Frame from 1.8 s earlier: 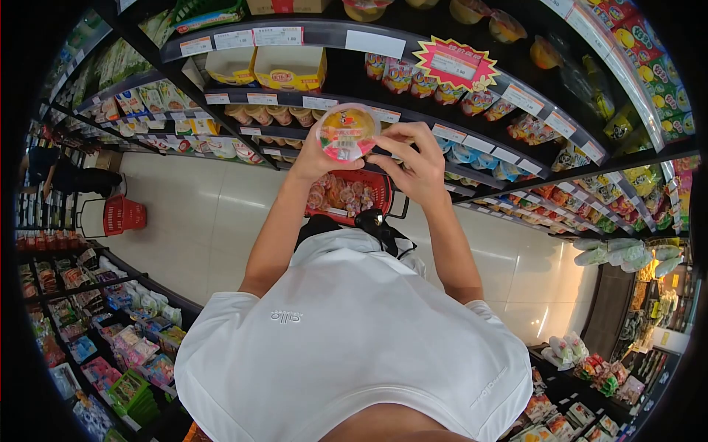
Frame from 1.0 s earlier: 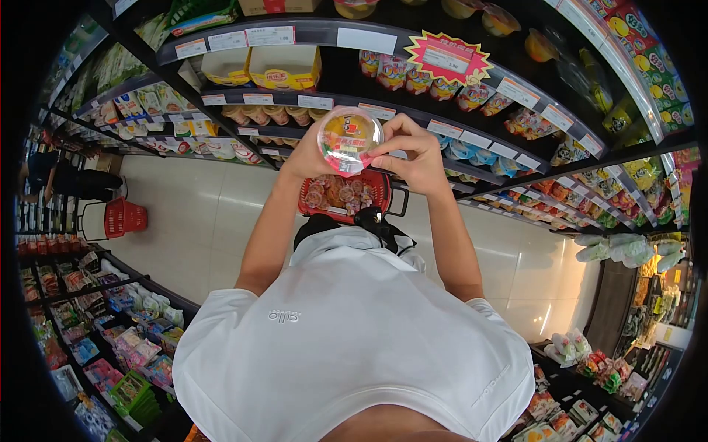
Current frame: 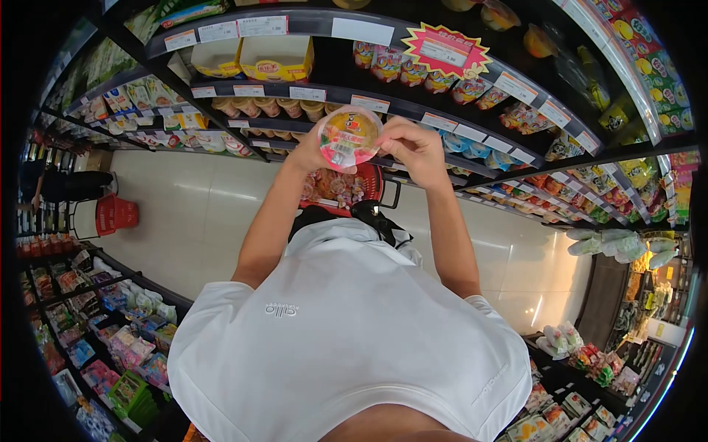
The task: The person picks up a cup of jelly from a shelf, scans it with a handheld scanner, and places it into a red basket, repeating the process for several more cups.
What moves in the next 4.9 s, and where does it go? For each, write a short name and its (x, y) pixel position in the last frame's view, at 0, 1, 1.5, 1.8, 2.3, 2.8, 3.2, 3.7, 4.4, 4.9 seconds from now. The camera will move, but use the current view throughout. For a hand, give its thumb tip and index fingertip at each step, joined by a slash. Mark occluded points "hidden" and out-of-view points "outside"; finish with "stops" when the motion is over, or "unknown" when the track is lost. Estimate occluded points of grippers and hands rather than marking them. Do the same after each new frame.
orange jelly cup with pink label: (350, 136) (338, 143) (339, 147) (337, 154) (332, 182) (332, 201) (331, 193) (330, 195) hidden hidden
left hand: (353, 177)/(366, 118) (342, 182)/(351, 121) (339, 183)/(355, 127) (335, 188)/(352, 133) (337, 203)/(335, 169) (334, 214)/(328, 196) (332, 204)/(322, 193) (315, 244)/(314, 241) (277, 233)/(276, 230) (258, 192)/(258, 192)
right hand: (380, 146)/(376, 140) (361, 165)/(361, 151) (365, 167)/(363, 157) (367, 161)/(365, 153) (367, 158)/(368, 169) (328, 201)/(333, 187) (329, 197)/(334, 189) (325, 200)/(337, 190) (298, 161)/(306, 156) (345, 52)/(358, 39)

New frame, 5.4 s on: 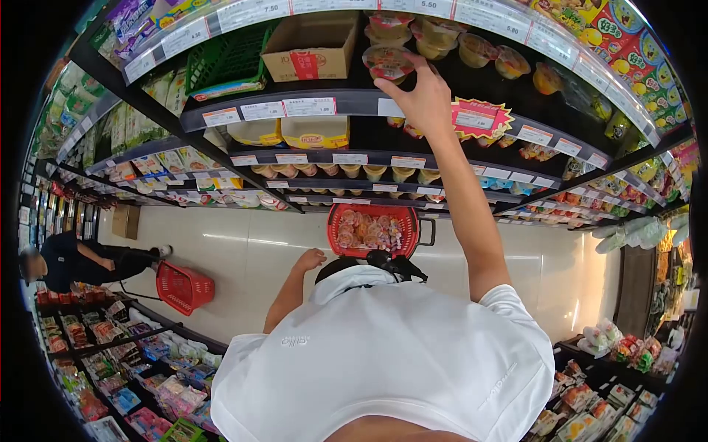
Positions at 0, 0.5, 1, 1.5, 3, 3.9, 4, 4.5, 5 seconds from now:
pale green jelly cup with pink label: (388, 63) (393, 63) (364, 104) (332, 161) (379, 211) (361, 222) (366, 227) (347, 204) (312, 191)
left hand: (325, 258)/(324, 254) (315, 249)/(314, 245) (331, 199)/(332, 173) (333, 193)/(322, 135) (356, 179)/(345, 157) (361, 231)/(362, 198) (365, 235)/(367, 202) (356, 224)/(345, 179) (329, 190)/(314, 151)
right hand: (379, 84)/(407, 54) (376, 80)/(396, 57) (354, 134)/(343, 103) (328, 186)/(312, 156) (283, 246)/(282, 189) (269, 262)/(292, 243) (261, 272)/(284, 255) (258, 274)/(276, 260) (276, 211)/(295, 144)

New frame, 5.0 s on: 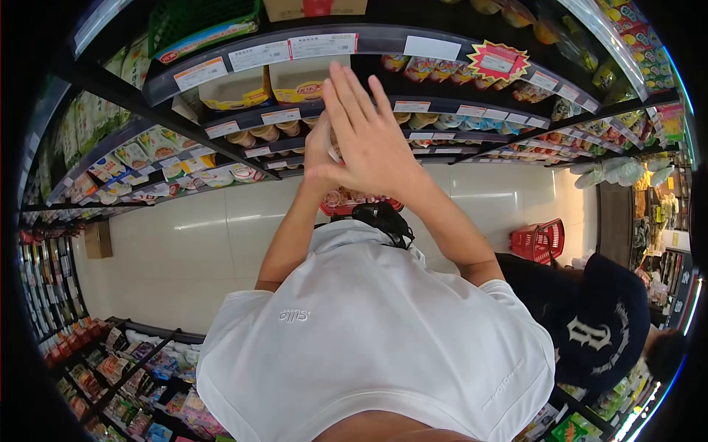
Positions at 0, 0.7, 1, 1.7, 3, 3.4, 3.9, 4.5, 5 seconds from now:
pale green jelly cup with pink label: (335, 144) (338, 126) (344, 131) (349, 133) (345, 133) (336, 129) (314, 127) (320, 129) (339, 137)
black handheld barcode scanner: (367, 213) hidden hidden hidden hidden hidden (366, 214) (398, 157) (377, 170)
left hand: (367, 138)/(341, 94) (355, 133)/(329, 100) (361, 140)/(335, 107) (369, 146)/(342, 107) (363, 147)/(338, 104) (360, 146)/(331, 101) (349, 144)/(312, 102) (346, 145)/(314, 103) (355, 149)/(336, 113)
right hand: (308, 173)/(332, 83) (313, 184)/(324, 117) (323, 193)/(330, 127) (340, 205)/(345, 143) (337, 211)/(348, 143) (351, 211)/(358, 167) (364, 225)/(378, 208) (391, 176)/(387, 167) (366, 195)/(369, 192)

